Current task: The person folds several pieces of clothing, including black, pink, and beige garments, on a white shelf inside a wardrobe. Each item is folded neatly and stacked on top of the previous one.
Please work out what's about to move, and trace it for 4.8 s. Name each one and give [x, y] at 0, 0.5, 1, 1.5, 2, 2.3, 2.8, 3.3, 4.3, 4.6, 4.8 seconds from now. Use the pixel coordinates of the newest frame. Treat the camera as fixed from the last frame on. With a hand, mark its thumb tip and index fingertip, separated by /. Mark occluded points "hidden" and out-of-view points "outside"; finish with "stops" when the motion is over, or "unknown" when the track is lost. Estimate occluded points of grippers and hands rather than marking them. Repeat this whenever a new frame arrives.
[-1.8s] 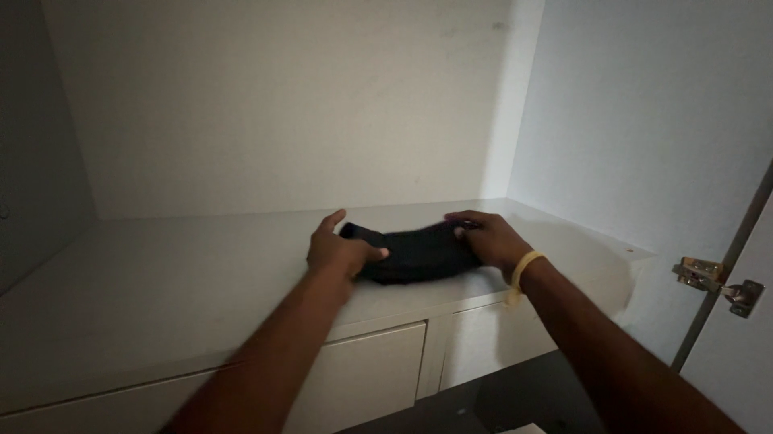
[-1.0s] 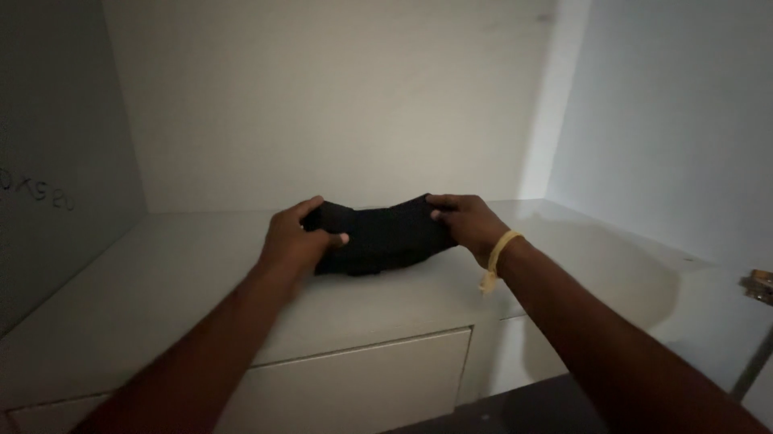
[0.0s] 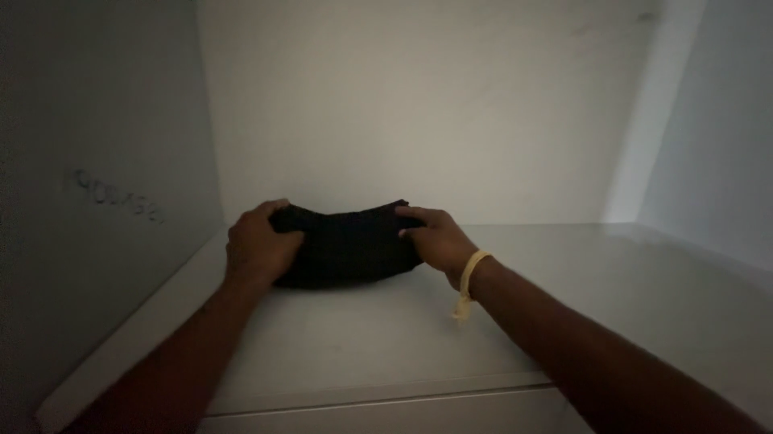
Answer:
small folded black garment: [345, 247] [313, 253] [313, 256] [296, 245] [306, 240] [302, 239] [287, 246] stops
left hand: [300, 236]/[286, 204] [265, 253]/[262, 208] [311, 247]/[283, 265] [312, 258]/[284, 271] [313, 270]/[292, 274] [324, 268]/[290, 267] [336, 270]/[312, 266] [337, 274]/[337, 258] [347, 277]/[319, 260] [391, 302]/[365, 285] [435, 312]/[394, 291]
right hand: [408, 234]/[396, 212] [355, 252]/[359, 227] [347, 280]/[371, 249] [365, 271]/[362, 258] [359, 270]/[367, 251] [352, 274]/[367, 259] [342, 271]/[364, 252] [339, 279]/[348, 264] [353, 288]/[358, 269] [388, 308]/[385, 296] [425, 313]/[418, 293]

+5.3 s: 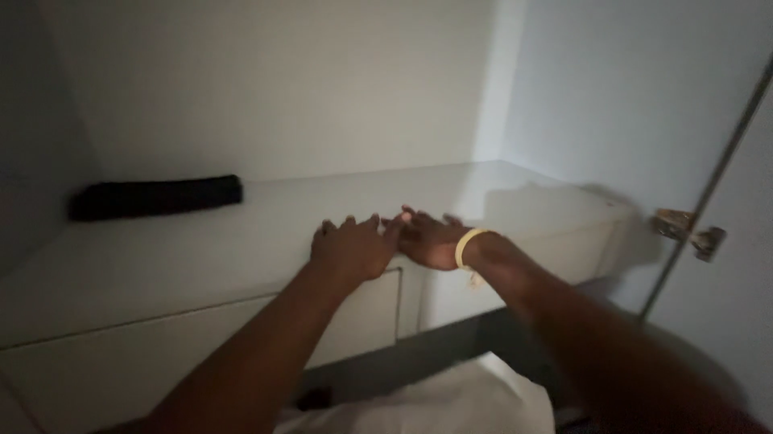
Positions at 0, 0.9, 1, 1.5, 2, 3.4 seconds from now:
left hand: [396, 238]/[383, 221] [601, 290]/[548, 248] [627, 303]/[568, 261] [732, 398]/[672, 335] outside outside
right hand: [393, 241]/[389, 221] [567, 307]/[559, 259] [593, 321]/[582, 270] [708, 409]/[689, 345] outside outside

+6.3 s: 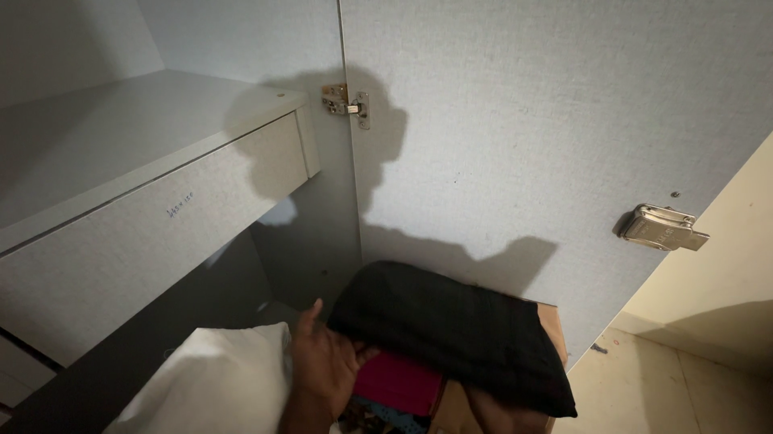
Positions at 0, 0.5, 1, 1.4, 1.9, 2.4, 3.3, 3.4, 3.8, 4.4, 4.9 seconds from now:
large folded black garment: [449, 332] [437, 335] [414, 317] [371, 273] [75, 206] hidden outside outside outside outside outside
left hand: [317, 297]/[355, 316] [326, 344]/[340, 337] [312, 280]/[333, 258] [214, 211]/[277, 236] outside/[82, 126] unknown

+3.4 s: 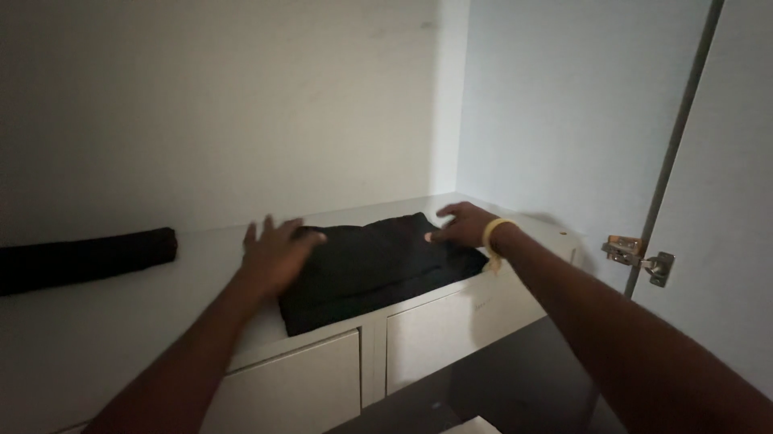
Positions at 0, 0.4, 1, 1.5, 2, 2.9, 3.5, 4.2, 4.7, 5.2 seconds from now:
large folded black garment: [368, 270] [368, 270] [368, 270] [360, 266] [358, 264] [320, 194] [320, 267] [314, 255] stops
left hand: [322, 239]/[311, 228] [348, 262]/[331, 240] [301, 360]/[282, 272] [306, 323]/[276, 274] [256, 304]/[279, 271] [220, 155]/[213, 178] [227, 206]/[222, 236] [350, 284]/[315, 250] [344, 300]/[318, 275] [234, 325]/[237, 270]
right hand: [424, 238]/[434, 219] [390, 246]/[392, 228] [449, 295]/[439, 246] [456, 288]/[443, 235] [465, 266]/[440, 230] [426, 154]/[422, 156] [404, 209]/[407, 222] [341, 253]/[347, 234] [361, 259]/[370, 234] [392, 259]/[404, 242]

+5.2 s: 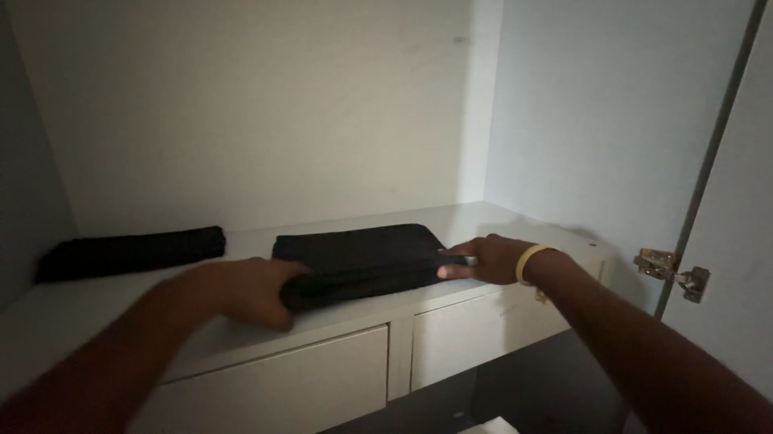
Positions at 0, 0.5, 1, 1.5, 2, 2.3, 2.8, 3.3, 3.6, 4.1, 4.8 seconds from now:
large folded black garment: [362, 262] [375, 277] [364, 282] [315, 292] [218, 295] [168, 303] [147, 304] [102, 318] stops
left hand: [290, 324]/[292, 274] [330, 276]/[283, 244] [311, 283]/[298, 274] [264, 301]/[250, 268] [139, 297]/[128, 280] [71, 319]/[56, 308] [13, 351]/[4, 321] [102, 309]/[59, 279] [123, 315]/[76, 297] [121, 324]/[73, 305] [127, 324]/[79, 304]
right hand: [438, 271]/[447, 255] [431, 251]/[460, 256] [419, 256]/[445, 261] [389, 251]/[405, 253] [316, 247]/[316, 236] [259, 249]/[282, 240] [257, 263]/[280, 252] [168, 281]/[227, 249] [136, 332]/[188, 286] [150, 361]/[175, 298] [168, 351]/[220, 296]

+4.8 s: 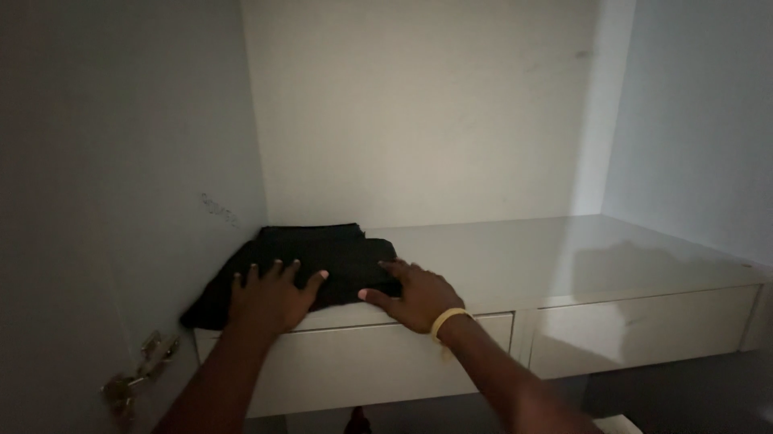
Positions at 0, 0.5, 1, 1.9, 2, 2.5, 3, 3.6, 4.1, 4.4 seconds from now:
left hand: [325, 274]/[291, 258] [330, 276]/[294, 263] [374, 268]/[344, 255] [353, 296]/[304, 269] [351, 295]/[302, 267] [346, 294]/[302, 271] [394, 298]/[358, 260] [493, 291]/[445, 265] [612, 291]/[556, 271] [693, 296]/[624, 275]
right hand: [360, 294]/[384, 263] [365, 297]/[397, 260] [371, 298]/[403, 259] [365, 291]/[386, 260] [368, 289]/[386, 258] [375, 288]/[388, 256] [398, 297]/[429, 271] [499, 288]/[511, 275] [597, 290]/[600, 277] [661, 295]/[664, 287]

